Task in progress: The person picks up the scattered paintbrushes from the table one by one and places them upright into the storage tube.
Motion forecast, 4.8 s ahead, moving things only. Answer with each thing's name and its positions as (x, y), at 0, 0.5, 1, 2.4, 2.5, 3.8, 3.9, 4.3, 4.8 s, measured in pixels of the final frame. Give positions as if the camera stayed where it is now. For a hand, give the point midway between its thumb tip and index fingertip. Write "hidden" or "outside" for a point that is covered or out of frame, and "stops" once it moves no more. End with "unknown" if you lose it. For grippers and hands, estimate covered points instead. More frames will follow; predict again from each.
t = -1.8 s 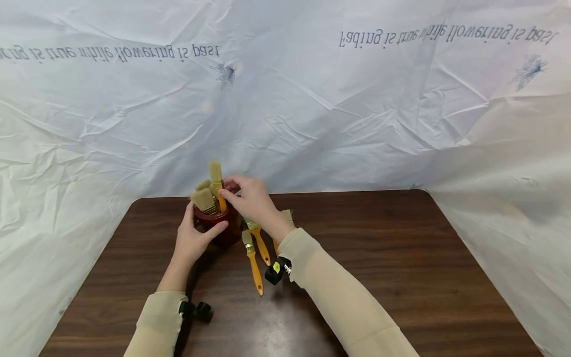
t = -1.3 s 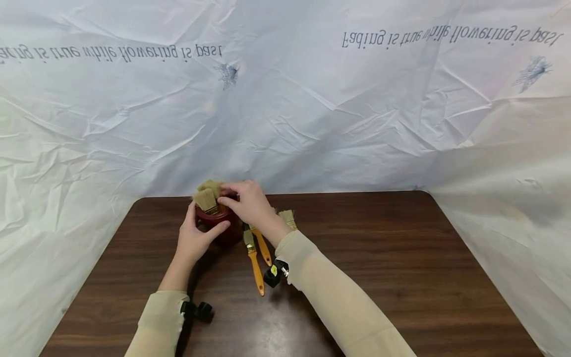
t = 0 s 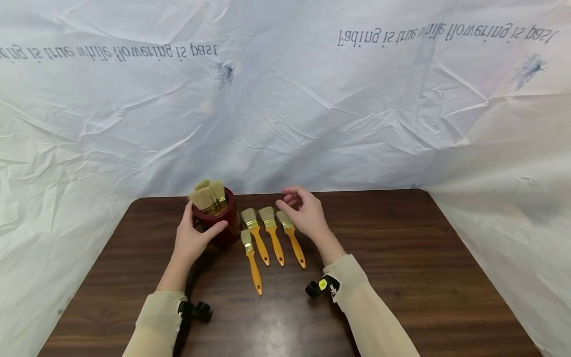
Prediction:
yellow-handled paintbrush: (292, 237) (292, 237) (293, 236) (303, 218) (303, 217) (223, 168) (216, 178) (214, 206) (218, 204)
right hand: (280, 199) (291, 216) (293, 234) (303, 216) (303, 215) (226, 165) (219, 174) (211, 203) (215, 204)

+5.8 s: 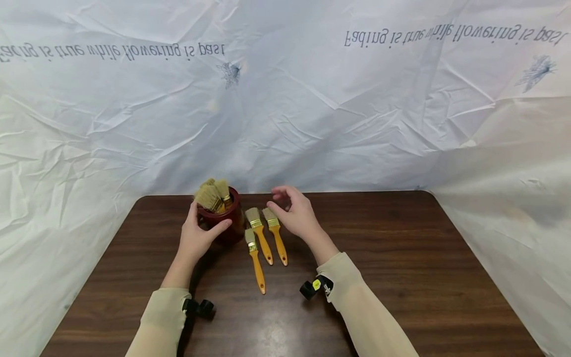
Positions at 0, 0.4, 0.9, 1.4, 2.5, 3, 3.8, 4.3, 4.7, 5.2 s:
wide yellow-handled paintbrush: (277, 235) (277, 235) (277, 235) (283, 235) (290, 232) (290, 229) (287, 213) (263, 181) (234, 163) (228, 198)
right hand: (270, 199) (281, 217) (279, 228) (284, 232) (289, 230) (290, 228) (288, 211) (263, 173) (234, 157) (228, 189)

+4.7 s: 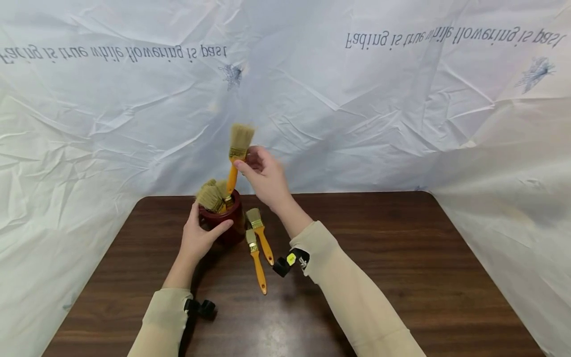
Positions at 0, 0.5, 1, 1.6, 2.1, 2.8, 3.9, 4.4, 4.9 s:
wide yellow-handled paintbrush: (236, 164) (229, 198) (229, 202) stops
wide yellow-handled paintbrush: (261, 235) (261, 235) (261, 235) (261, 235) (261, 235) (262, 235) (293, 234) (293, 227) (282, 199)
right hand: (236, 157) (229, 189) (236, 190) (250, 191) (266, 212) (264, 228) (290, 233) (291, 223) (280, 194)

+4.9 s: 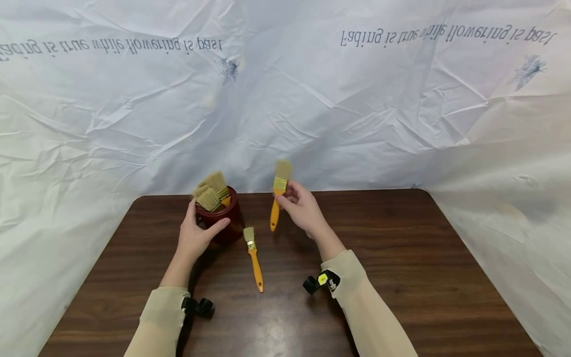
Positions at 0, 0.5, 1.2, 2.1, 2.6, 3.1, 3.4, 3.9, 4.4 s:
wide yellow-handled paintbrush: (278, 196) (242, 161) (226, 196) (225, 202) stops
narrow yellow-handled paintbrush: (254, 258) (254, 258) (254, 258) (254, 258) (254, 258) (254, 258) (254, 258) (254, 259) (271, 237)
right hand: (277, 191) (244, 152) (225, 183) (228, 192) (238, 193) (253, 219) (252, 241) (249, 253) (268, 238)

